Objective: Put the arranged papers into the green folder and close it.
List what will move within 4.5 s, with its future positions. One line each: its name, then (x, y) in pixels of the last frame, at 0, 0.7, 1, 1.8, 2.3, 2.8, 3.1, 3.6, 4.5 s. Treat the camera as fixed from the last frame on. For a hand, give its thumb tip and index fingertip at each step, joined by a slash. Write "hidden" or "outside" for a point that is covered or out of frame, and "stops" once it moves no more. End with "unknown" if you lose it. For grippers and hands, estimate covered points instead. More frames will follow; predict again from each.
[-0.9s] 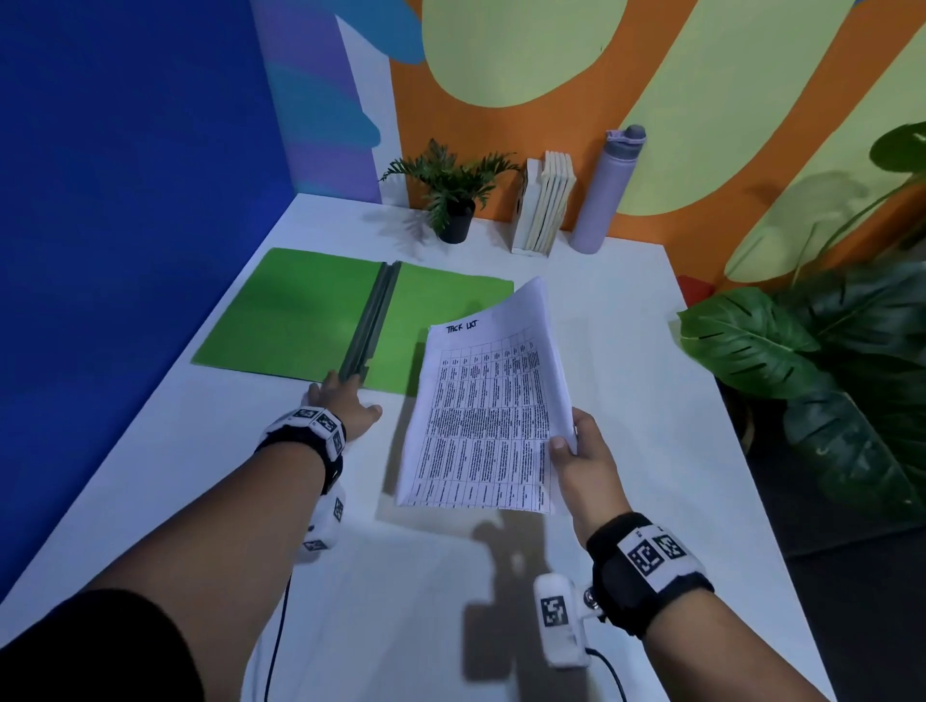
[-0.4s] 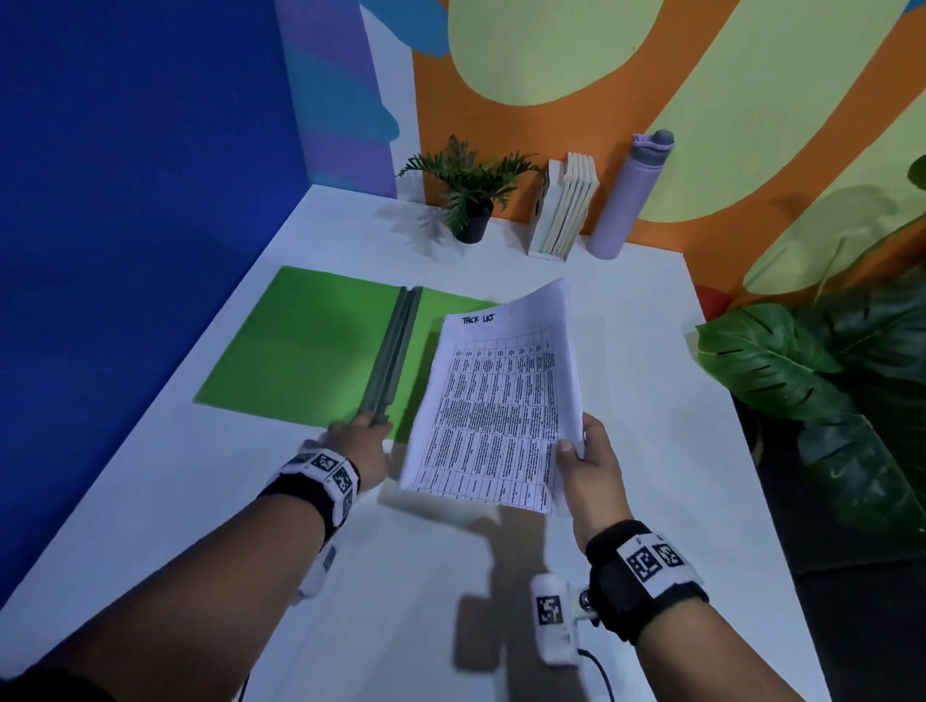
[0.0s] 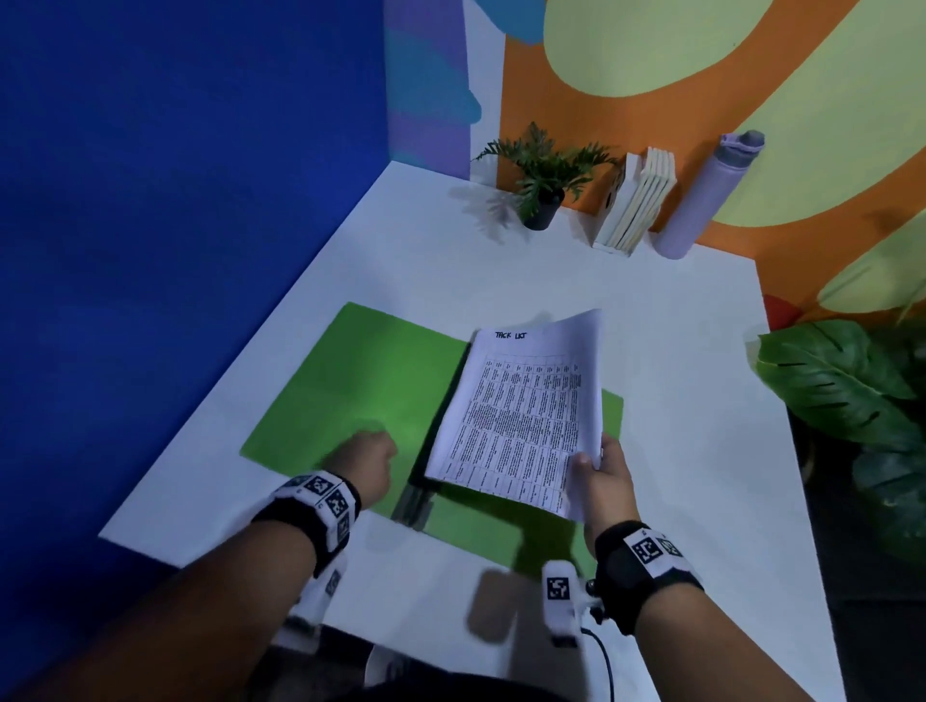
green folder: (412, 415) (438, 442) (434, 443) (503, 445) (539, 445) (564, 470) (545, 463) (512, 415) (496, 325)
stack of printed papers: (522, 414) (536, 465) (545, 467) (551, 452) (565, 464) hidden hidden hidden hidden
left hand: (380, 465)/(392, 454) (328, 470)/(274, 437) (325, 430)/(313, 432) (489, 457)/(539, 393) (544, 481)/(566, 409) (560, 486)/(557, 460) (447, 503)/(437, 481) (423, 469)/(422, 460) (412, 388)/(424, 365)
right hand: (583, 456)/(585, 436) (593, 519)/(596, 505) (605, 513)/(605, 498) (620, 489)/(622, 466) (599, 489)/(608, 473) (653, 473)/(606, 489) (620, 548)/(626, 534) (575, 490)/(576, 458) (551, 418)/(535, 403)

